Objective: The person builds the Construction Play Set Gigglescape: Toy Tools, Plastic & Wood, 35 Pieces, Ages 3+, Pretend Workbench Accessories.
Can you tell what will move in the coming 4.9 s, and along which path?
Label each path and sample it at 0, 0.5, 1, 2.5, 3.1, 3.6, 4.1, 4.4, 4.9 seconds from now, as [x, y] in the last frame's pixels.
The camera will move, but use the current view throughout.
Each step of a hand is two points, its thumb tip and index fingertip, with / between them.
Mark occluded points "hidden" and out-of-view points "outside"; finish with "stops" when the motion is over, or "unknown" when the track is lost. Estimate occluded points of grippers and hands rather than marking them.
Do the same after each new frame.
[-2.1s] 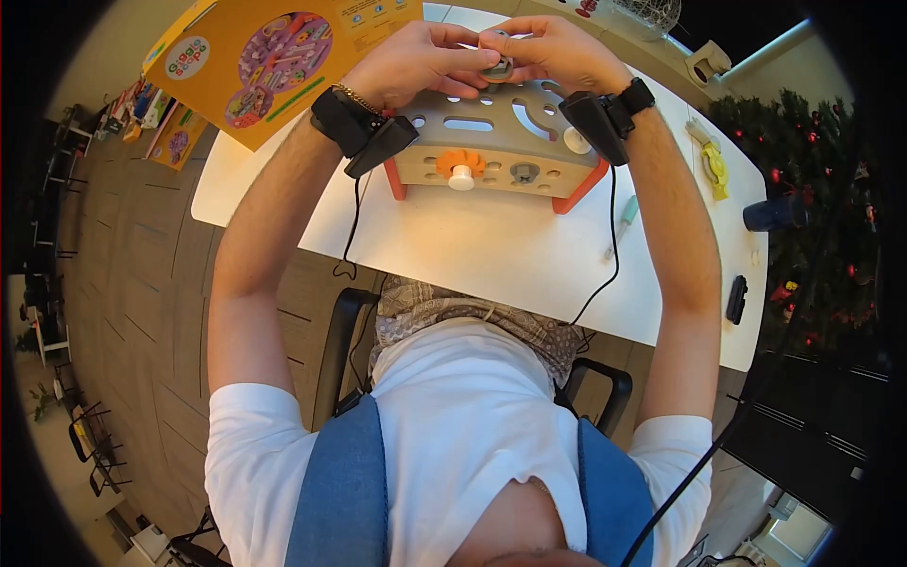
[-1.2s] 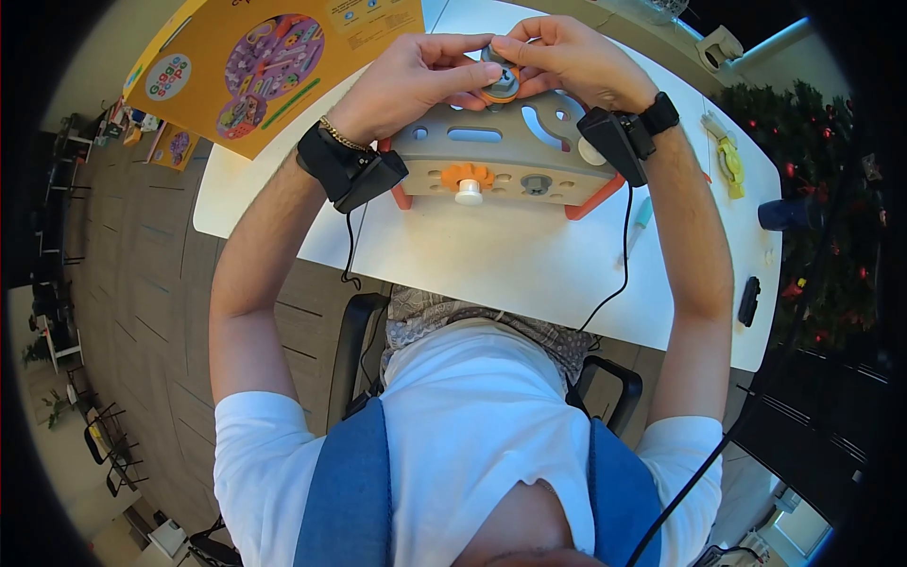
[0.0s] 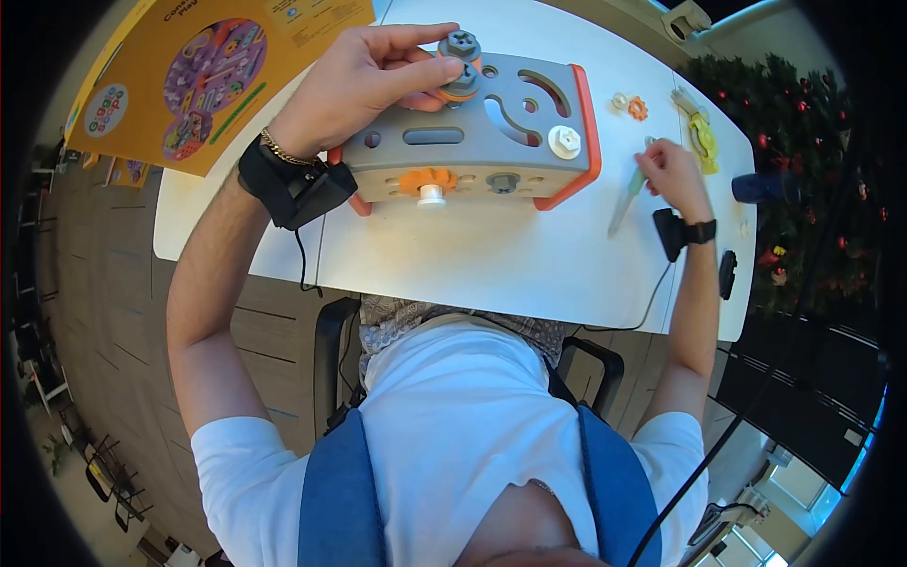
green-handled toy screwdriver: [629, 196] outside outside outside outside outside outside outside outside
gray toy screw: [461, 45] [457, 46] [455, 45] [437, 44] [440, 47] [442, 49] [451, 53] stops
right hand: [636, 153]/[645, 160] outside outside outside outside outside outside outside outside

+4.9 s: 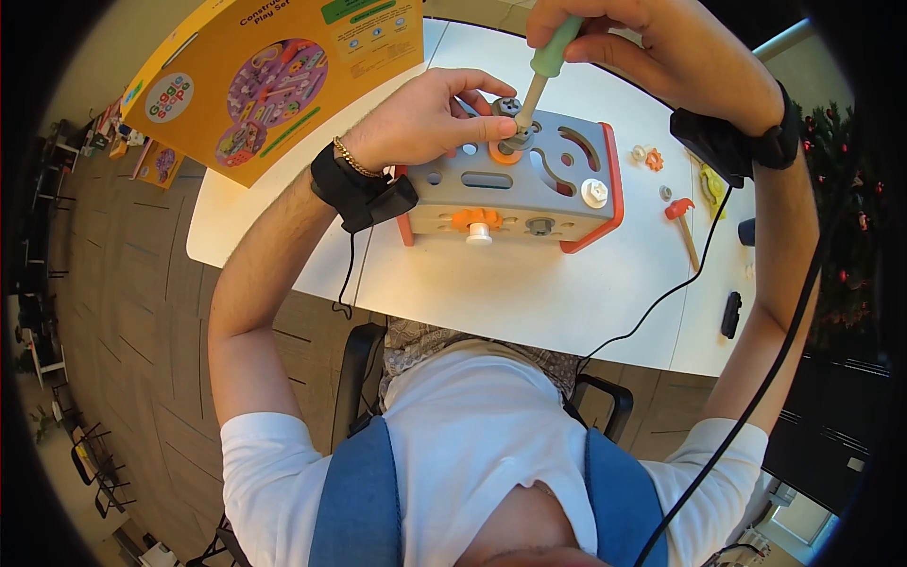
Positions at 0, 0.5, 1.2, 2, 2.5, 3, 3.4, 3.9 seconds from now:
green-handled toy screwdriver: [544, 69] [548, 76] [540, 75] [540, 84] [546, 94] [535, 89] [532, 100] [529, 100]
left hand: [513, 130]/[508, 98] [546, 106]/[541, 86] [538, 108]/[544, 90] [535, 117]/[542, 97] [533, 121]/[537, 104] [539, 118]/[546, 98] [530, 127]/[535, 104] [524, 123]/[534, 106]
right hand: [573, 53]/[550, 42] [581, 70]/[562, 20] [559, 79]/[558, 44] [551, 51]/[561, 29] [561, 68]/[553, 36] [550, 94]/[533, 49] [547, 86]/[563, 56] [568, 105]/[577, 75]

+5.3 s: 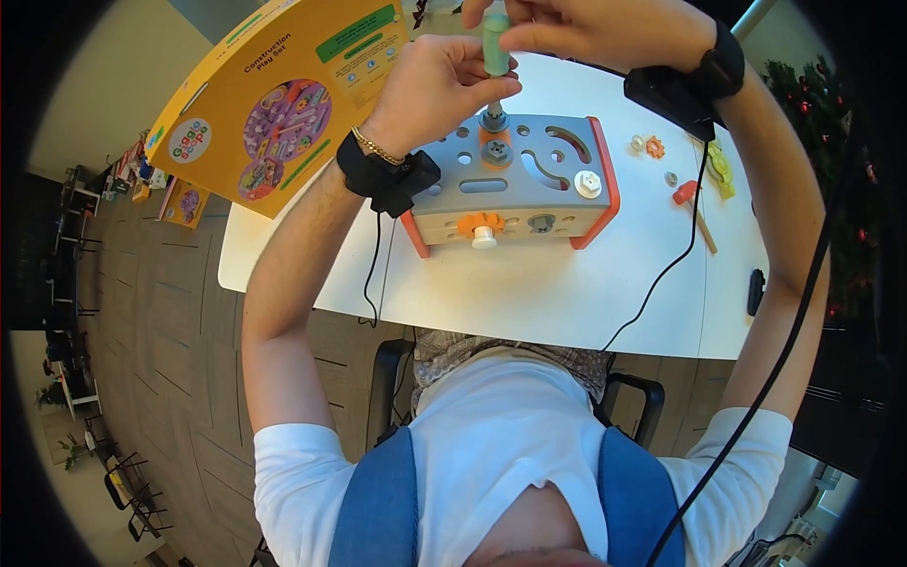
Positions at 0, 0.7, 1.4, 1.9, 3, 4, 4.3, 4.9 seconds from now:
green-handled toy screwdriver: [496, 67] [498, 78] [501, 81] [503, 81] [659, 140] [639, 210] stops
yellow and gray toy circular saw: [719, 170] [719, 170] [719, 170] [719, 170] [719, 170] [715, 155] [716, 150] [707, 80]
left hand: [508, 90]/[505, 68] [508, 95]/[503, 79] [503, 99]/[505, 86] [512, 93]/[509, 75] [430, 195]/[386, 137] [425, 185]/[403, 145] stops
right hand: [507, 38]/[509, 26] [506, 51]/[507, 23] [487, 71]/[500, 43] [475, 49]/[537, 62] [679, 155]/[682, 144] [721, 174]/[732, 180] [722, 167]/[729, 174] [754, 73]/[752, 59]

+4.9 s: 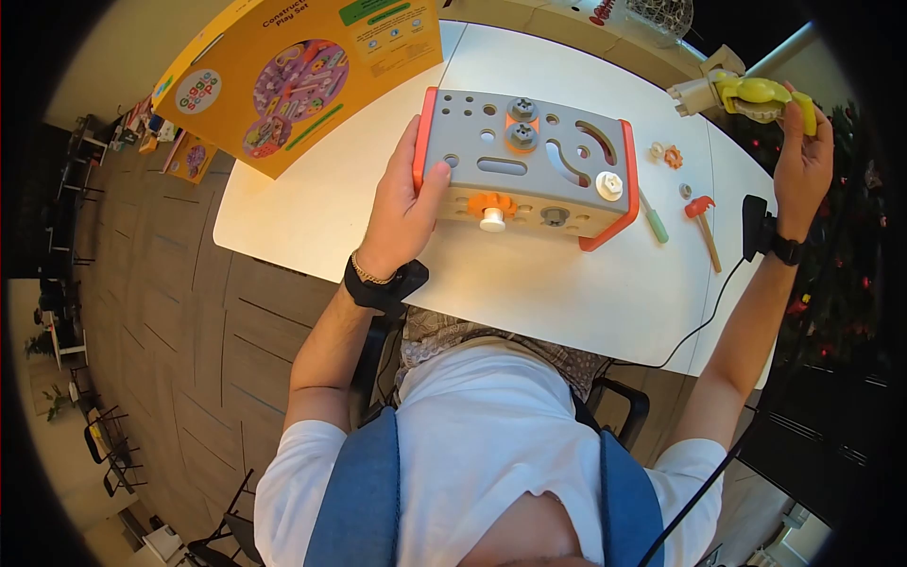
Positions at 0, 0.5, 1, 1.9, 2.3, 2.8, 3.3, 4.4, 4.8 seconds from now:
toy workbench with gray top and red ends: [524, 164] [527, 182] [527, 182] [526, 166] [539, 196] [528, 203] [526, 212] [515, 164] [506, 160]
yellow and gray toy circular saw: [748, 98] [553, 36] [567, 78] [704, 141] [598, 116] [510, 163] [482, 183] [533, 178] [577, 186]
gray toy screw: [522, 135] [521, 139] [521, 139] [522, 133] [537, 167] hidden hidden hidden [518, 148]
gray toy screw: [523, 109] [522, 114] [522, 114] [523, 109] [529, 139] hidden hidden [488, 129] [484, 148]
orange connector plate: [520, 123] [519, 131] [519, 131] [521, 123] [532, 156] [529, 183] hidden hidden [502, 150]
left hand: [440, 160]/[421, 118] [521, 72]/[509, 13] [585, 85]/[579, 33] [471, 120]/[459, 88] [478, 138]/[449, 95] [458, 147]/[469, 105] [450, 152]/[464, 121] [462, 233]/[428, 180] [415, 66]/[429, 59]
right hand: [791, 102]/[791, 88] [599, 15]/outside [720, 50]/outside [706, 127]/[693, 116] [588, 94]/[566, 38] [503, 131]/[510, 125] [503, 158]/[519, 154] [572, 227]/[582, 203] [519, 261]/[578, 204]

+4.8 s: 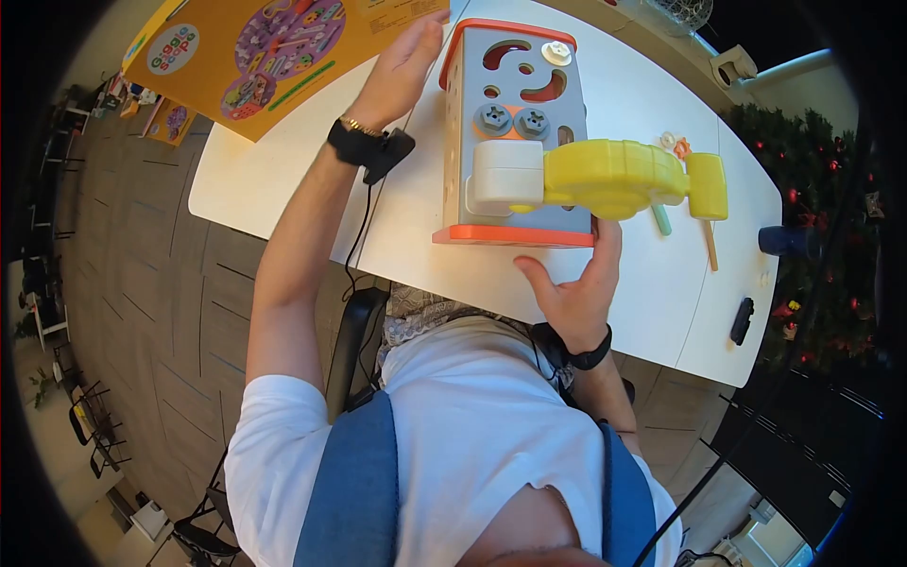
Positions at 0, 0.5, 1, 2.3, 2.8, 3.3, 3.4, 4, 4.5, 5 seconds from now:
toy workbench with gray top and red ends: [516, 135] [543, 105] [541, 116] [540, 117] [540, 117] [540, 117] [540, 117] [541, 111] [538, 106] [544, 87]
yellow and gray toy circular saw: [602, 177] [678, 80] [666, 73] [667, 89] [667, 89] [667, 89] [667, 89] [666, 77] [659, 72] [653, 54]
gray toy screw: [531, 123] [567, 101] [570, 110] [569, 109] [569, 109] [569, 109] [569, 109] [573, 106] [566, 98] [564, 57]
gray toy screw: [493, 119] [577, 78] [570, 81] [568, 82] [568, 82] [568, 82] [568, 82] [570, 78] [564, 72] [565, 42]
orange connector plate: [513, 123] [570, 92] [568, 99] [566, 99] [566, 99] [566, 99] [566, 99] [569, 95] [563, 88] [558, 61]
orange toy gear: [682, 147] [682, 147] hidden [541, 229] [527, 204] [532, 211] [533, 197] [510, 149] [517, 138] hidden
white toy bolt: [666, 140] hidden hidden [559, 209] [593, 234] [536, 224] [536, 203] [513, 161] hidden hidden
left hand: [423, 23]/[437, 18] [451, 91]/[432, 69] [453, 145]/[417, 103] [548, 245]/[560, 231] [525, 212]/[529, 189] [519, 222]/[527, 173] [509, 226]/[511, 175] [491, 184]/[505, 100] [511, 154]/[556, 115] [486, 104]/[559, 69]
right hand: [524, 248]/[594, 193] [631, 156]/[635, 133] [651, 137]/[661, 127] [550, 238]/[556, 206] [614, 227]/[572, 215] [538, 235]/[552, 212] [529, 221]/[544, 195] [512, 174]/[544, 175] [569, 259]/[574, 257] [698, 194]/[700, 193]

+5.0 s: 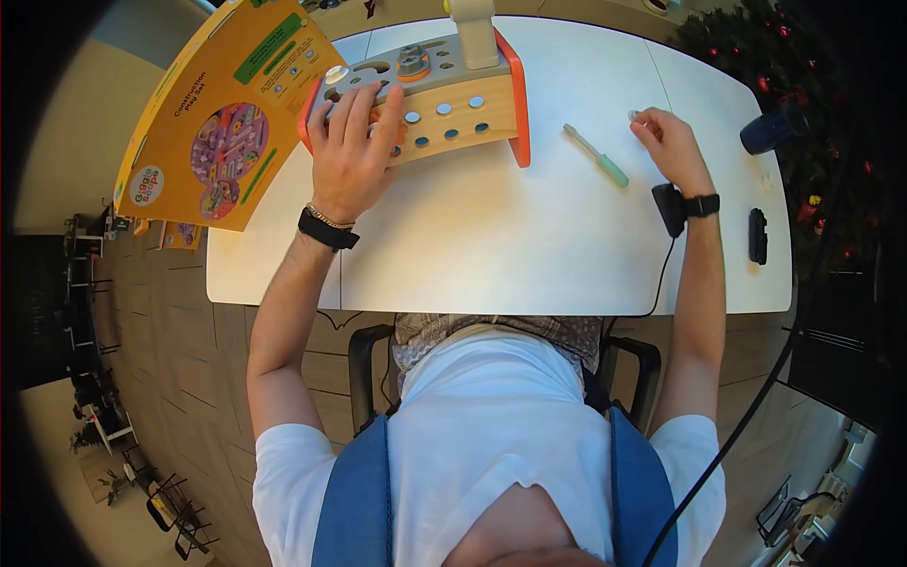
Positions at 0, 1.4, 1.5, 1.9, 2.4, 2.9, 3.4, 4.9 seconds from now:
toy workbench with gray top and red ends: [418, 99] [470, 102] [468, 106] [483, 110] [442, 107] [443, 110] [445, 111] [483, 119]
yellow and gray toy circular saw: [473, 17] hidden hidden hidden hidden hidden hidden outside
gray toy screw: [414, 67] hidden hidden hidden hidden hidden hidden [446, 42]
gray toy screw: [411, 54] hidden hidden hidden hidden hidden hidden [460, 29]
orange connector plate: [412, 72] hidden hidden hidden hidden hidden hidden [454, 53]
orange toy gear: hidden [378, 148] [378, 150] [383, 156] hidden hidden hidden [334, 167]
white toy bolt: hidden [376, 144] [374, 146] [377, 155] [400, 148] [368, 164] [371, 165] [341, 148]
small gray toy nut: [635, 118] [409, 126] [412, 131] [412, 141] [411, 138] [391, 149] [393, 155] hidden
left hand: [374, 138]/[398, 84] [413, 168]/[358, 93] [416, 171]/[362, 92] [423, 181]/[381, 102] [422, 184]/[387, 109] [415, 188]/[373, 111] [421, 193]/[382, 112] [389, 181]/[349, 112]
right hand: [634, 121]/[638, 120] [414, 112]/[411, 106] [415, 118]/[411, 114] [411, 108]/[435, 156] [410, 136]/[415, 127] [405, 116]/[419, 152] [400, 138]/[409, 147] [628, 65]/[569, 62]

